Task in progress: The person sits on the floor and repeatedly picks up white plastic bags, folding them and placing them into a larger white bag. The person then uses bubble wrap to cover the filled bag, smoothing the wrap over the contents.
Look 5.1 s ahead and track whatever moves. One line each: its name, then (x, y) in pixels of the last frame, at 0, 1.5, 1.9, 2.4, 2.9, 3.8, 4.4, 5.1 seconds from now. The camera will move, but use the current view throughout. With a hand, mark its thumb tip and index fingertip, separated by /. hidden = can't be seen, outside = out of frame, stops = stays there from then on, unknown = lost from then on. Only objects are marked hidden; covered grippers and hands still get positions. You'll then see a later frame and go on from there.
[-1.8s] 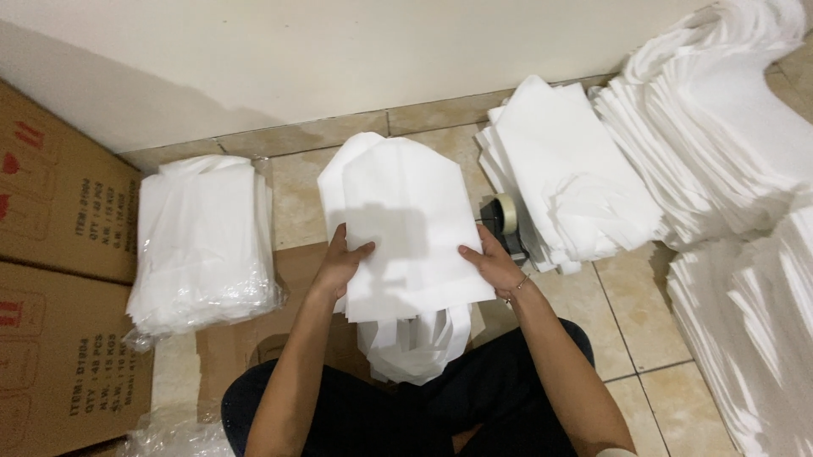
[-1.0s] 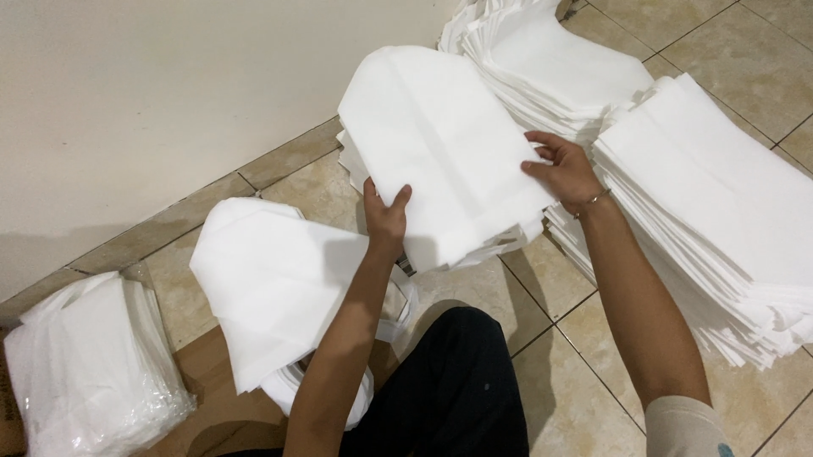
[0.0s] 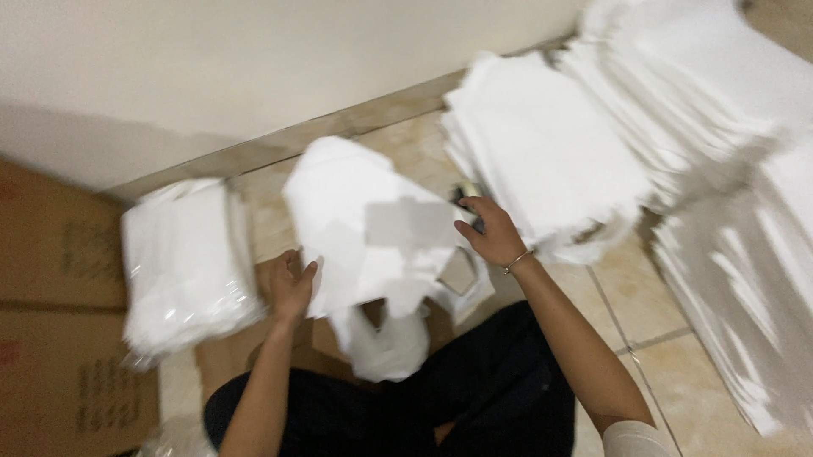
stack of white tote bags: (368, 235) (345, 242) (352, 237) (346, 238) (350, 236) (379, 223) (382, 224) (382, 199)
left hand: (312, 259)/(290, 250) (300, 258)/(298, 262) (317, 256)/(306, 262) (326, 265)/(300, 254) (330, 268)/(310, 271) (359, 259)/(356, 255) (359, 263)/(350, 263) (346, 247)/(336, 240)
right hand: (459, 222)/(460, 201) (403, 274)/(423, 233) (407, 283)/(411, 262) (384, 248)/(406, 229) (367, 257)/(403, 238) (412, 249)/(427, 231) (425, 251)/(432, 229) (429, 236)/(436, 204)

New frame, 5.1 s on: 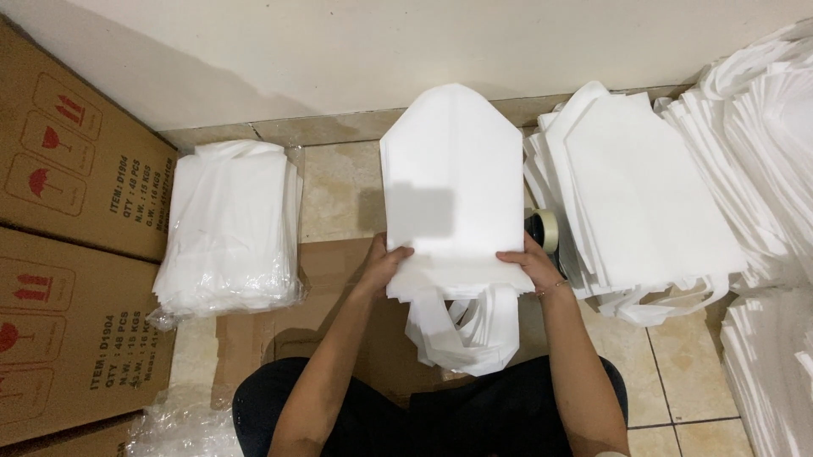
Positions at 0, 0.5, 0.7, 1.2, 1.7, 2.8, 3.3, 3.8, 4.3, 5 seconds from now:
stack of white tote bags: (453, 206) (444, 222) stops
left hand: (414, 249)/(398, 237) (412, 254)/(394, 244) (408, 246)/(373, 228) (446, 272)/(434, 252) (447, 273)/(432, 252) (424, 254)/(395, 231) (431, 252)/(399, 228) (424, 254)/(395, 229) (420, 258)/(396, 229) (425, 266)/(392, 232)
right hand: (496, 257)/(507, 223) (496, 244)/(519, 230) (467, 263)/(487, 226) (447, 279)/(456, 256) (451, 279)/(461, 257) (498, 265)/(516, 250) (494, 262)/(513, 245) (496, 265)/(515, 249) (495, 263)/(514, 247) (489, 267)/(515, 243)

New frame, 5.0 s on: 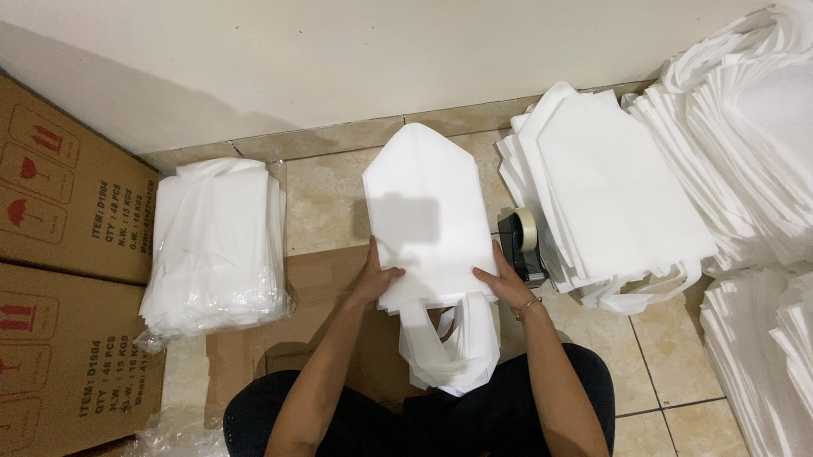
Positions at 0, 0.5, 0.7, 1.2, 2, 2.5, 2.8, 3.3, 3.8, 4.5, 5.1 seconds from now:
stack of white tote bags: (428, 228) (427, 229) (427, 229) (428, 224) (408, 229) stops
plastic-wrapped bundle of white bags: (216, 248) (216, 248) (216, 248) (216, 248) (204, 246) (223, 266) (257, 250) (386, 228) (545, 291) (689, 417) outside
left hand: (409, 270)/(376, 239) (406, 270)/(374, 239) (407, 270)/(374, 239) (380, 248)/(353, 229) (160, 285)/(145, 293) (188, 293)/(179, 306) (208, 288)/(207, 287) (360, 293)/(329, 269) (542, 373)/(492, 326) outside outside
right hand: (470, 267)/(495, 242) (470, 268)/(494, 242) (471, 267)/(494, 241) (472, 264)/(496, 236) (235, 274)/(286, 257) (252, 296)/(286, 269) (299, 271)/(322, 246) (449, 283)/(461, 241) (645, 359)/(628, 284) outside/(785, 441) outside

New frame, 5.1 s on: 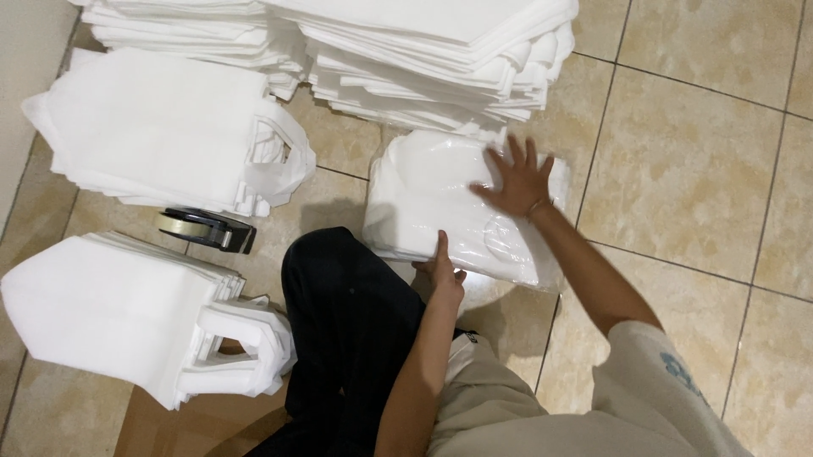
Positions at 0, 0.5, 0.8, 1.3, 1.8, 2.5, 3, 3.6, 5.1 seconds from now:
left hand: (442, 226)/(415, 261) (422, 225)/(373, 252) (460, 215)/(446, 178) (433, 231)/(414, 197) outside outside outside outside outside
right hand: (472, 187)/(488, 151) (473, 205)/(492, 166) (472, 225)/(496, 187) (475, 219)/(505, 177) outside/(196, 429) outside outside outside outside

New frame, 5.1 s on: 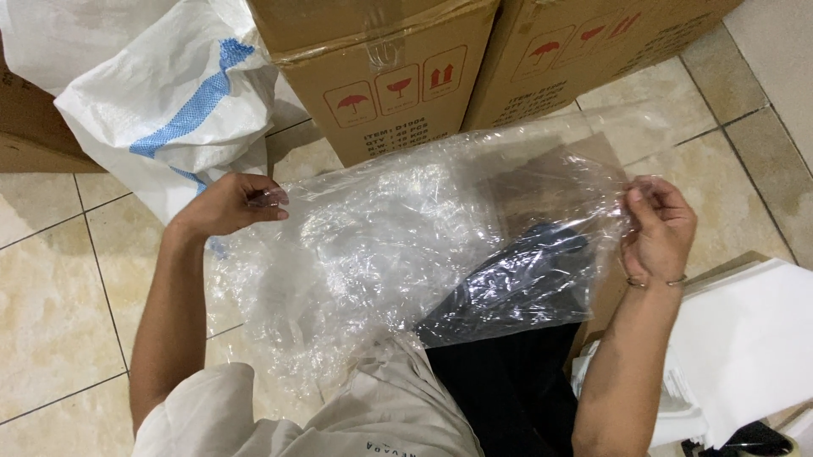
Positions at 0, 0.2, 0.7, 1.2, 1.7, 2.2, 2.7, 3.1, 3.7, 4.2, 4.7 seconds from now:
clear plastic bag: (451, 235) (472, 243) (479, 232) (574, 209) (647, 253) (733, 300) outside outside outside outside (732, 409)
left hand: (286, 216)/(279, 211) (279, 188)/(278, 196) (327, 252)/(321, 253) (247, 231)/(247, 227) (455, 240)/(439, 219) (529, 185)/(527, 187) outside outside outside outside outside
right hand: (628, 192)/(644, 181) (657, 188)/(672, 186) (614, 181)/(618, 183) (750, 190)/(742, 196) outside outside outside outside outside outside (672, 358)/(705, 345)

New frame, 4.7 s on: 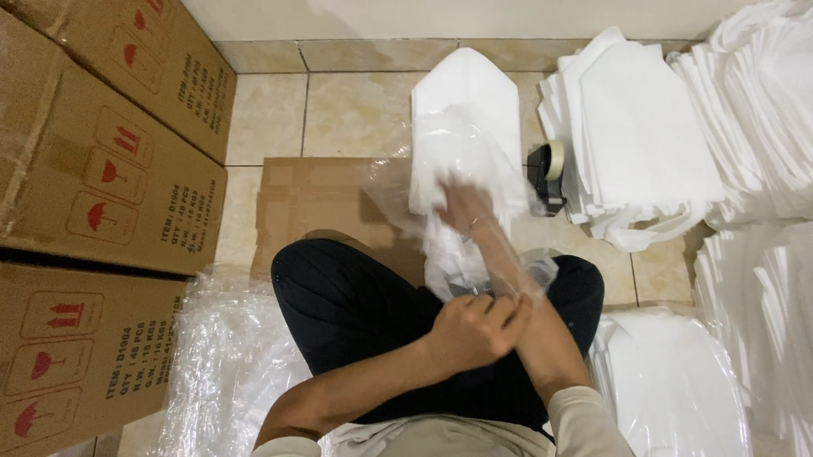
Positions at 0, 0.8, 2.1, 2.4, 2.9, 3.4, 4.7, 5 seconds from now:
clear plastic bag: (460, 203) (515, 167) (343, 124) (315, 136) (321, 124) (314, 148) (320, 152) (319, 159)
left hand: (524, 314)/(525, 306) (524, 329)/(531, 325) (410, 258)/(411, 245) (352, 218)/(353, 199) (356, 198)/(361, 191) (357, 210)/(359, 206) (359, 215)/(358, 213) (380, 225)/(381, 220)
right hand: (431, 212)/(433, 181) (498, 133)/(572, 104) (297, 176)/(304, 119) (348, 188)/(358, 154) (298, 124)/(325, 73) (338, 185)/(378, 144) (344, 182)/(366, 138) (338, 172)/(349, 168)

